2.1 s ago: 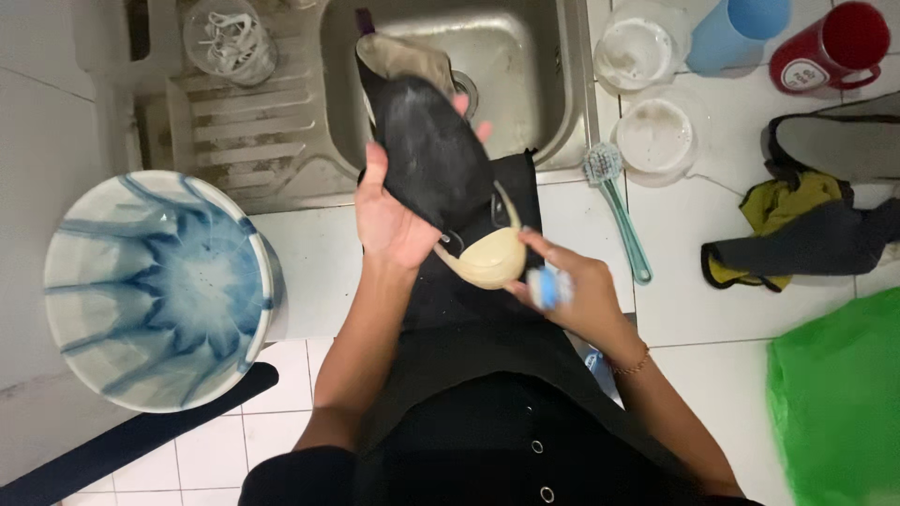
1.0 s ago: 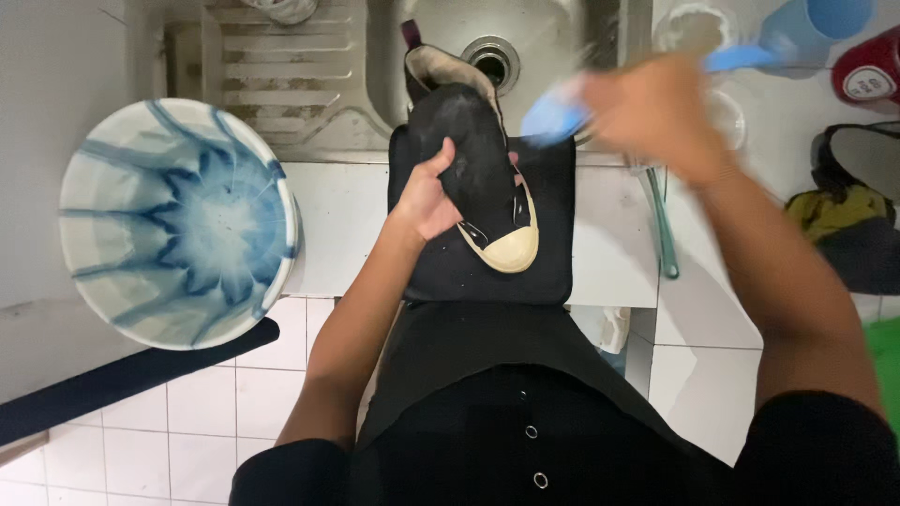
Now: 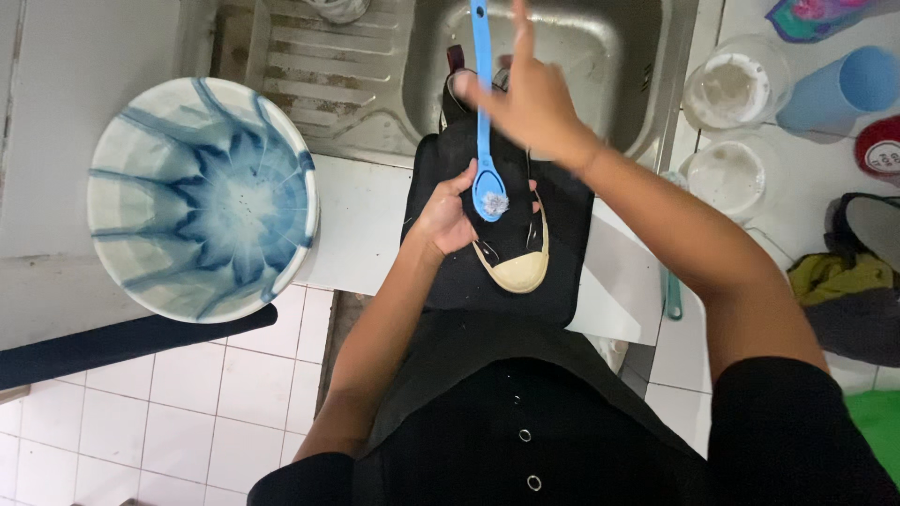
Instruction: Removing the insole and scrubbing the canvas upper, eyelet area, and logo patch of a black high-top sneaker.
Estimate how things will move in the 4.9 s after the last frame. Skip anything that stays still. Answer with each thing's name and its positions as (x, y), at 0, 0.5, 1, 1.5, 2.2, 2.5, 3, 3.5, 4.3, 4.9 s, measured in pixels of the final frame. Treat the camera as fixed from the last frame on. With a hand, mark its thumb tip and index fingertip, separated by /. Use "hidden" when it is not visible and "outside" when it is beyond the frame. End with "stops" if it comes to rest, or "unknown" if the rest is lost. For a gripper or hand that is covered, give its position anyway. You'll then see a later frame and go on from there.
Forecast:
black high-top sneaker: (503, 190) (492, 182) (478, 182) (487, 184) (492, 175) (494, 170) (493, 173) (496, 174) (499, 184) (497, 168)
blue long-handled scrub brush: (484, 98) (500, 100) (478, 145) (498, 130) (530, 99) (543, 128) (589, 147) (570, 323) (523, 239) (536, 254)
left hand: (479, 165)/(528, 181) (475, 158)/(522, 174) (473, 161)/(509, 167) (473, 158)/(511, 169) (469, 160)/(512, 164) (464, 154)/(513, 160) (459, 145)/(510, 156) (460, 154)/(505, 167) (452, 151)/(503, 161) (421, 150)/(495, 161)
right hand: (457, 96)/(508, 9) (501, 21)/(503, 59) (470, 64)/(469, 102) (499, 53)/(505, 83) (541, 19)/(531, 57) (554, 85)/(537, 114) (643, 117)/(609, 122) (613, 351)/(572, 324) (529, 256)/(513, 214) (527, 275)/(511, 241)

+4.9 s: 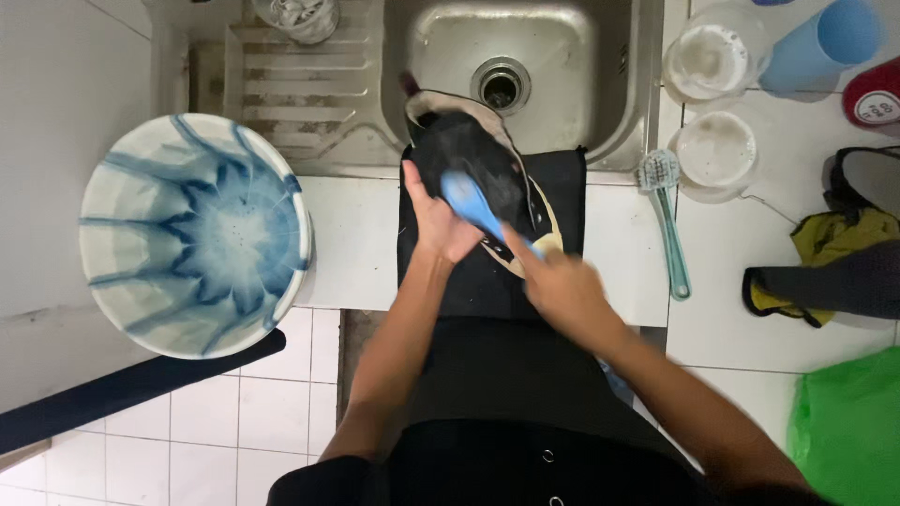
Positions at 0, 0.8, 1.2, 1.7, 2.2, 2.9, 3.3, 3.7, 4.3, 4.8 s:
black high-top sneaker: (481, 171) (480, 169) (493, 176) (487, 169) (477, 182) (480, 193) (482, 184) (477, 185) (478, 178) (476, 177)
blue long-handled scrub brush: (532, 253) (498, 232) (507, 207) (505, 225) (502, 174) (554, 215) (566, 199) (536, 210) (563, 306) (568, 309)
left hand: (403, 163)/(478, 165) (409, 180)/(473, 158) (418, 162)/(480, 157) (413, 162)/(458, 154) (420, 166)/(452, 137) (415, 160)/(468, 145) (414, 155)/(460, 132) (440, 173)/(479, 156) (427, 170)/(484, 146) (491, 206)/(482, 231)
right hand: (525, 275)/(504, 243) (500, 250)/(477, 220) (511, 237)/(487, 196) (503, 255)/(481, 214) (496, 186)/(477, 153) (544, 225)/(523, 200) (561, 209)/(541, 187) (533, 228)/(521, 204) (553, 309)/(544, 292) (565, 329)/(556, 305)

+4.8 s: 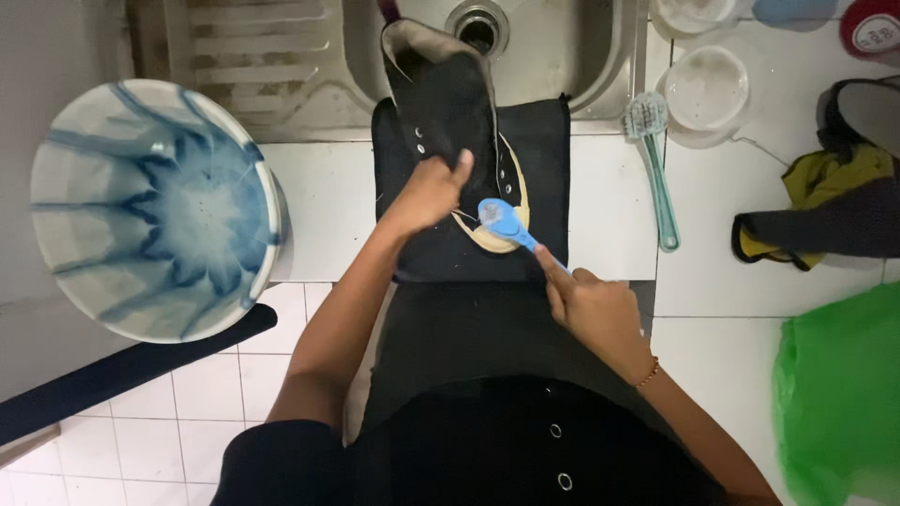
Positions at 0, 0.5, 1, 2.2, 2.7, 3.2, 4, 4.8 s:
black high-top sneaker: (453, 134) (447, 143) (450, 133) (443, 127) (453, 128) (443, 132) (448, 120) (449, 108)
blue long-handled scrub brush: (555, 267) (536, 277) (531, 263) (537, 287) (737, 60) (738, 10) (558, 112) (544, 51)
left hand: (470, 165)/(464, 192) (442, 146)/(435, 168) (455, 133)/(450, 151) (434, 136)/(427, 158) (439, 192)/(431, 167) (434, 188)/(436, 193) (479, 111)/(480, 80) (460, 132)/(467, 59)
right hand: (553, 288)/(543, 264) (530, 291)/(518, 273) (522, 263)/(517, 236) (527, 264)/(529, 268) (742, 85)/(740, 68) outside (516, 92)/(510, 76) (478, 77)/(473, 49)

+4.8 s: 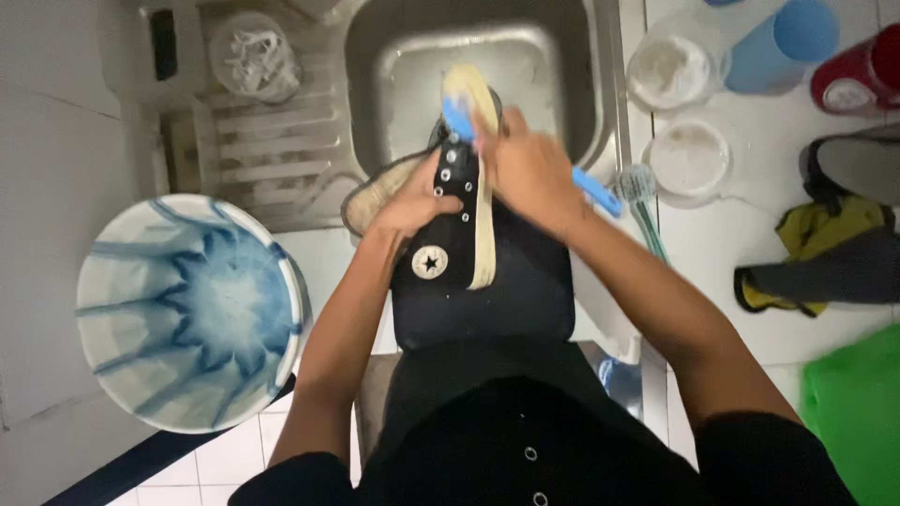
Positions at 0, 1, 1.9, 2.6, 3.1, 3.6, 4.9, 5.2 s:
blue long-handled scrub brush: (532, 157) (540, 179) (506, 190) (527, 117) (502, 83) (494, 102) (534, 77) (778, 35)
left hand: (462, 216)/(463, 153) (387, 131)/(475, 141) (430, 263)/(434, 185) (419, 256)/(434, 183) (421, 257)/(435, 176) (418, 263)/(430, 175) (420, 245)/(439, 178) (428, 246)/(457, 180)
right hand: (475, 183)/(469, 158) (483, 206)/(472, 185) (470, 217)/(455, 210) (471, 161)/(458, 130) (462, 121)/(474, 121) (420, 162)/(457, 171) (470, 118)/(500, 132) (695, 31)/(708, 40)

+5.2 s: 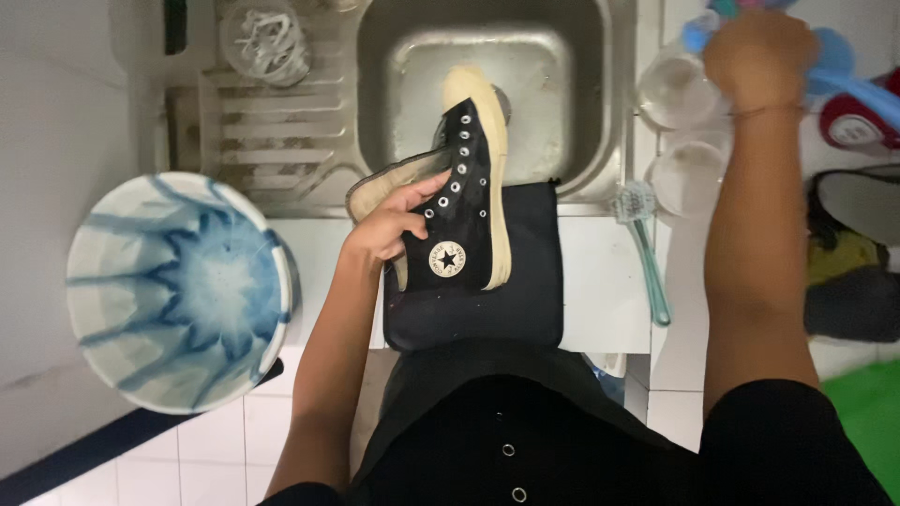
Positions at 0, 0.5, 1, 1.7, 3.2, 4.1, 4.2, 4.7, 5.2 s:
blue long-handled scrub brush: (795, 63) (748, 114) (561, 182) (531, 170) (555, 133) (591, 105) (590, 105) (591, 114) (555, 128)
left hand: (425, 245)/(459, 181) (449, 243)/(459, 208) (434, 193)/(454, 203) (421, 186)/(448, 199) (439, 206)/(460, 215) (443, 218)/(468, 219) (447, 217)/(470, 221) (446, 189)/(471, 204) (434, 169)/(473, 189)
right hand: (712, 52)/(723, 62) (680, 91)/(683, 102) (504, 168)/(521, 198) (474, 184)/(494, 199) (496, 134)/(522, 155) (522, 115)/(539, 150) (524, 100)/(544, 143) (527, 120)/(542, 150) (481, 137)/(502, 157)

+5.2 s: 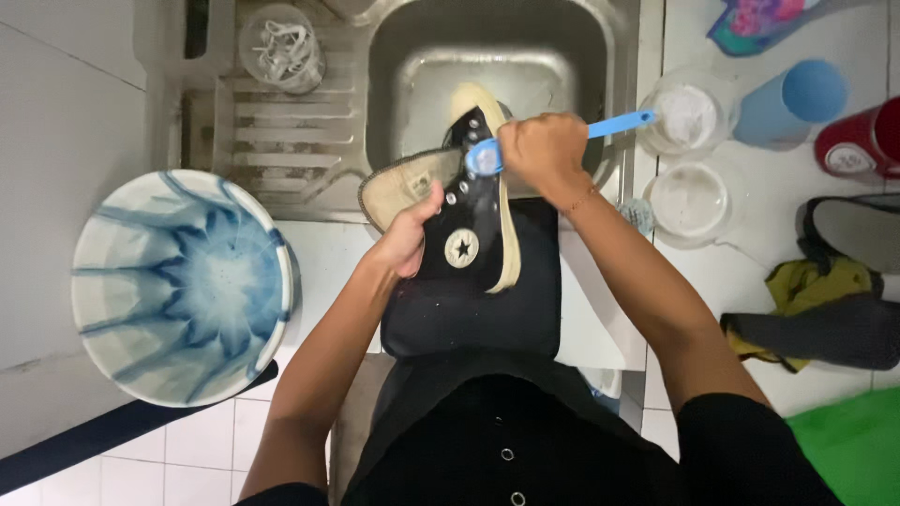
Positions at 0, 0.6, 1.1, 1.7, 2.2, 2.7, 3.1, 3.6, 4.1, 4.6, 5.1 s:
black high-top sneaker: (461, 194) (439, 218) (443, 226) (444, 227) (445, 226) (443, 228) (442, 228) (443, 228) (438, 226) (443, 228) (440, 220)
blue long-handled scrub brush: (562, 138) (792, 138) (730, 105) (566, 206) (532, 216) (518, 224) (538, 207) (530, 231) (514, 199) (528, 218) (518, 234)
left hand: (443, 173)/(480, 194) (454, 251)/(463, 233) (458, 280)/(468, 237) (456, 303)/(457, 234) (452, 298)/(450, 254) (456, 305)/(456, 238) (452, 305)/(455, 235) (421, 246)/(444, 237) (412, 237)/(452, 239) stops
right hand: (490, 143)/(509, 164) (730, 84)/(733, 119) (710, 133)/(708, 144) (492, 211)/(504, 227) (462, 220)/(479, 240) (457, 233)/(478, 251) (477, 203)/(492, 225) (473, 226)/(487, 244) (438, 233)/(462, 249) (462, 242)/(482, 260) (458, 253)/(481, 263)

